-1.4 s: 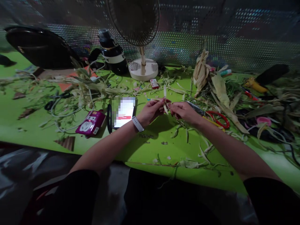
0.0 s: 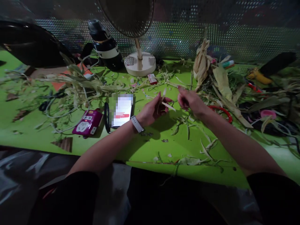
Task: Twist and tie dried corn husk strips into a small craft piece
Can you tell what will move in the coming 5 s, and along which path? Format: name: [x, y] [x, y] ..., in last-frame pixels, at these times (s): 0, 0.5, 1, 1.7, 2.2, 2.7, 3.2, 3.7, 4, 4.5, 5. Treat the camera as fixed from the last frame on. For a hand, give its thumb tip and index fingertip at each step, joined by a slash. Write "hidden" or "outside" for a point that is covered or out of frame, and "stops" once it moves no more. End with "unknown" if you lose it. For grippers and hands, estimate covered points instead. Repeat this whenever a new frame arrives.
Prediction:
knotted corn husk strips: [164, 103] [165, 102] [169, 110] [163, 101] stops
left hand: [164, 93]/[171, 104] [167, 98]/[164, 110] [172, 104]/[170, 116] [163, 96]/[166, 100] [167, 99]/[169, 99] [167, 99]/[170, 101] [165, 97]/[166, 98] [166, 98]/[168, 95] [162, 94]/[166, 94] [168, 101]/[170, 95] [168, 100]/[168, 101]
right hand: [177, 87]/[180, 105] [168, 100]/[175, 109] [170, 97]/[179, 109] [162, 106]/[165, 114] [165, 106]/[172, 113] [167, 106]/[169, 115] [165, 106]/[170, 115] [168, 98]/[171, 107] [169, 99]/[171, 105] [165, 106]/[167, 110] [168, 102]/[174, 111]

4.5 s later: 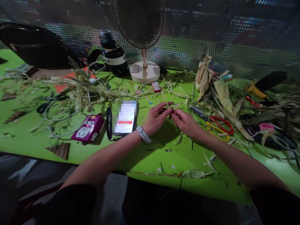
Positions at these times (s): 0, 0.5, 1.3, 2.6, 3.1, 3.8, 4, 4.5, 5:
knotted corn husk strips: [170, 109] [170, 110] [168, 107] [177, 127] [172, 115] [171, 111] [170, 110] [172, 108] [174, 113]
left hand: [174, 110]/[175, 104] [174, 109]/[173, 110] [167, 102]/[171, 104] [182, 127]/[179, 132] [176, 111]/[171, 119] [173, 109]/[171, 109] [172, 108]/[170, 108] [168, 105]/[170, 106] [174, 112]/[175, 111]
right hand: [171, 115]/[172, 119] [174, 111]/[178, 121] [177, 107]/[179, 120] [171, 112]/[180, 122] [176, 111]/[181, 120] [172, 115]/[176, 119] [172, 116]/[176, 120] [179, 105]/[182, 108] [177, 107]/[179, 109]

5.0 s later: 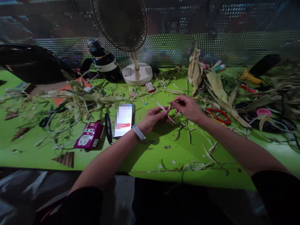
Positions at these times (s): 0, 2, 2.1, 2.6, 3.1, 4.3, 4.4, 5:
knotted corn husk strips: [169, 110] [167, 103] [167, 104] [162, 109] [165, 106] stops
left hand: [168, 109]/[170, 109] [161, 102]/[154, 98] [162, 103]/[162, 102] [161, 103]/[164, 101] [164, 107]/[167, 101] [167, 111]/[166, 102] [167, 111]/[165, 104] [169, 110]/[165, 106]
right hand: [169, 104]/[173, 105] [174, 101]/[175, 103] [174, 102]/[174, 104] [166, 116]/[165, 114] [168, 109]/[171, 109] [168, 108]/[173, 109] stops

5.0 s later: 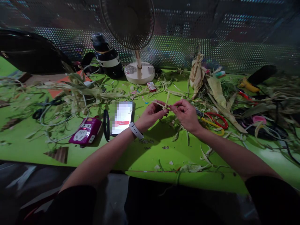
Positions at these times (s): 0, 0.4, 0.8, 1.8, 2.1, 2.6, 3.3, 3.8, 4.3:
left hand: [170, 111]/[166, 107] [165, 105]/[162, 105] [164, 105]/[161, 104] [168, 116]/[168, 115] [168, 110]/[160, 105] [165, 112]/[166, 114] [165, 108]/[164, 102] [169, 110]/[168, 107] [170, 111]/[169, 107]
right hand: [170, 108]/[173, 108] [169, 110]/[170, 105] [170, 108]/[171, 106] [169, 111]/[169, 112] [172, 108]/[171, 109] stops

